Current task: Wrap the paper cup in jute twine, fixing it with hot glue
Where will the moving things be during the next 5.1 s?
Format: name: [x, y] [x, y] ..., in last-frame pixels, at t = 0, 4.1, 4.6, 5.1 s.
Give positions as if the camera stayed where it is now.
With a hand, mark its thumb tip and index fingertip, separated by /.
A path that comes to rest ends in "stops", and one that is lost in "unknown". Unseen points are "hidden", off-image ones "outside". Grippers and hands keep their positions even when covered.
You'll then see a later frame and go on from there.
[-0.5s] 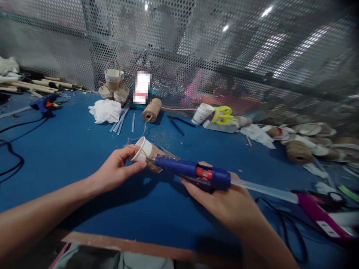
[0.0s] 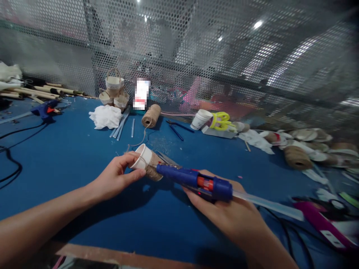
twine-wrapped paper cup: [148, 161] [153, 170] stops
blue hot glue gun: [197, 183] [213, 183] [211, 187] [209, 191]
left hand: [146, 171]/[147, 172] [147, 178]/[147, 183] stops
right hand: [186, 183]/[190, 193] [207, 190]/[195, 191] unknown

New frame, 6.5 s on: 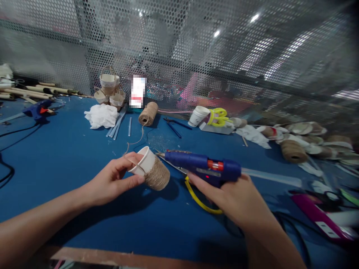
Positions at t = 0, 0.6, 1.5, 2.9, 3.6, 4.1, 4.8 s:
twine-wrapped paper cup: [152, 170] [147, 165] [153, 177] [155, 177] [144, 171] [143, 172] [145, 177]
blue hot glue gun: [205, 167] [185, 141] hidden [185, 148] stops
jute twine strand: [135, 143] [131, 144] [160, 150] [161, 141] [141, 148] stops
left hand: [146, 176]/[145, 181] [143, 170]/[141, 174] [149, 181]/[145, 179] [147, 184]/[149, 184] [148, 177]/[145, 177] [146, 175]/[146, 177] [148, 172]/[144, 177]
right hand: [193, 171]/[189, 176] [185, 141]/[188, 152] [159, 147]/[162, 151] [161, 151]/[162, 160] [153, 161]/[151, 164] [151, 161]/[150, 163] [150, 162]/[151, 164]

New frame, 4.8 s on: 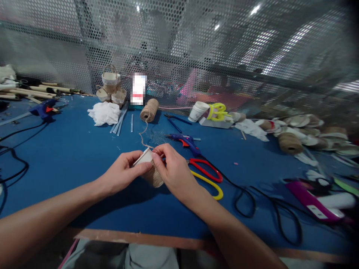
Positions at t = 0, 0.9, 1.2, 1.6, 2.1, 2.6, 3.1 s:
twine-wrapped paper cup: [150, 167] [161, 154] [161, 154] [151, 159] [149, 161] [147, 163] [143, 161]
jute twine strand: [144, 143] [149, 130] [150, 129] [158, 133] [151, 137] [144, 140] [140, 142]
left hand: [152, 163]/[149, 167] [134, 138]/[130, 143] [133, 139]/[127, 143] [131, 133]/[126, 146] [137, 144]/[136, 146] [136, 142]/[131, 155] [146, 166]/[145, 166]
right hand: [154, 154]/[154, 156] [163, 141]/[153, 142] [164, 139]/[152, 141] [161, 143]/[161, 148] [158, 148]/[157, 150] [154, 152]/[153, 153] [149, 157]/[148, 159]

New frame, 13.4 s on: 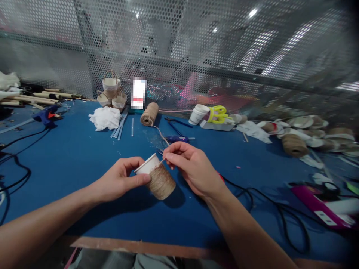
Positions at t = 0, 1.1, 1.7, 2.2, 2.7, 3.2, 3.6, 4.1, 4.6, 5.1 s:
twine-wrapped paper cup: [156, 177] [162, 180] [161, 174] [153, 173] [153, 175] [156, 175] [151, 171] [149, 169] [154, 174] [163, 199]
jute twine strand: [165, 142] [165, 144] [164, 141] [158, 143] [156, 144] [156, 145] [155, 143] [152, 145] [149, 147] [153, 151]
left hand: [153, 177]/[145, 179] [151, 181]/[148, 182] [149, 178]/[148, 181] [154, 180]/[151, 177] [153, 181]/[152, 177] [154, 189]/[155, 168] [156, 175]/[151, 173] [155, 171]/[150, 173] [154, 175]/[152, 174] [149, 191]/[155, 182]
right hand: [165, 155]/[166, 153] [166, 159]/[168, 158] [166, 154]/[165, 158] [161, 160]/[159, 161] [160, 160]/[161, 163] [160, 156]/[161, 161] [158, 163]/[158, 163] [157, 167]/[156, 168] [161, 160]/[157, 158] [177, 143]/[172, 145]

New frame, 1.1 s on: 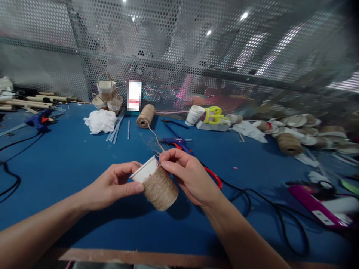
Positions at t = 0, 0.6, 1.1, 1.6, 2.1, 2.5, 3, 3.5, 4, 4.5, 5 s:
twine-wrapped paper cup: [156, 185] [156, 178] [148, 177] [147, 179] [151, 179] [146, 175] [143, 172] [148, 178] [156, 205] [150, 212] [140, 232]
jute twine strand: [159, 146] [159, 144] [152, 146] [150, 147] [151, 148] [150, 146] [147, 148] [144, 150] [146, 155] [139, 153] [138, 168]
left hand: [145, 186]/[142, 187] [143, 182]/[143, 185] [149, 185]/[146, 180] [147, 185]/[147, 181] [149, 193]/[150, 172] [151, 179]/[146, 177] [149, 175]/[145, 177] [148, 179]/[146, 178] [141, 197]/[148, 187] [129, 203]/[138, 197] outside/[117, 244]
right hand: [160, 162]/[163, 161] [161, 157]/[159, 161] [155, 163]/[154, 164] [155, 163]/[156, 167] [155, 158]/[156, 164] [153, 166]/[153, 167] [152, 170]/[151, 172] [156, 163]/[152, 161] [172, 145]/[168, 147] [148, 122]/[150, 118] [142, 118]/[143, 114]

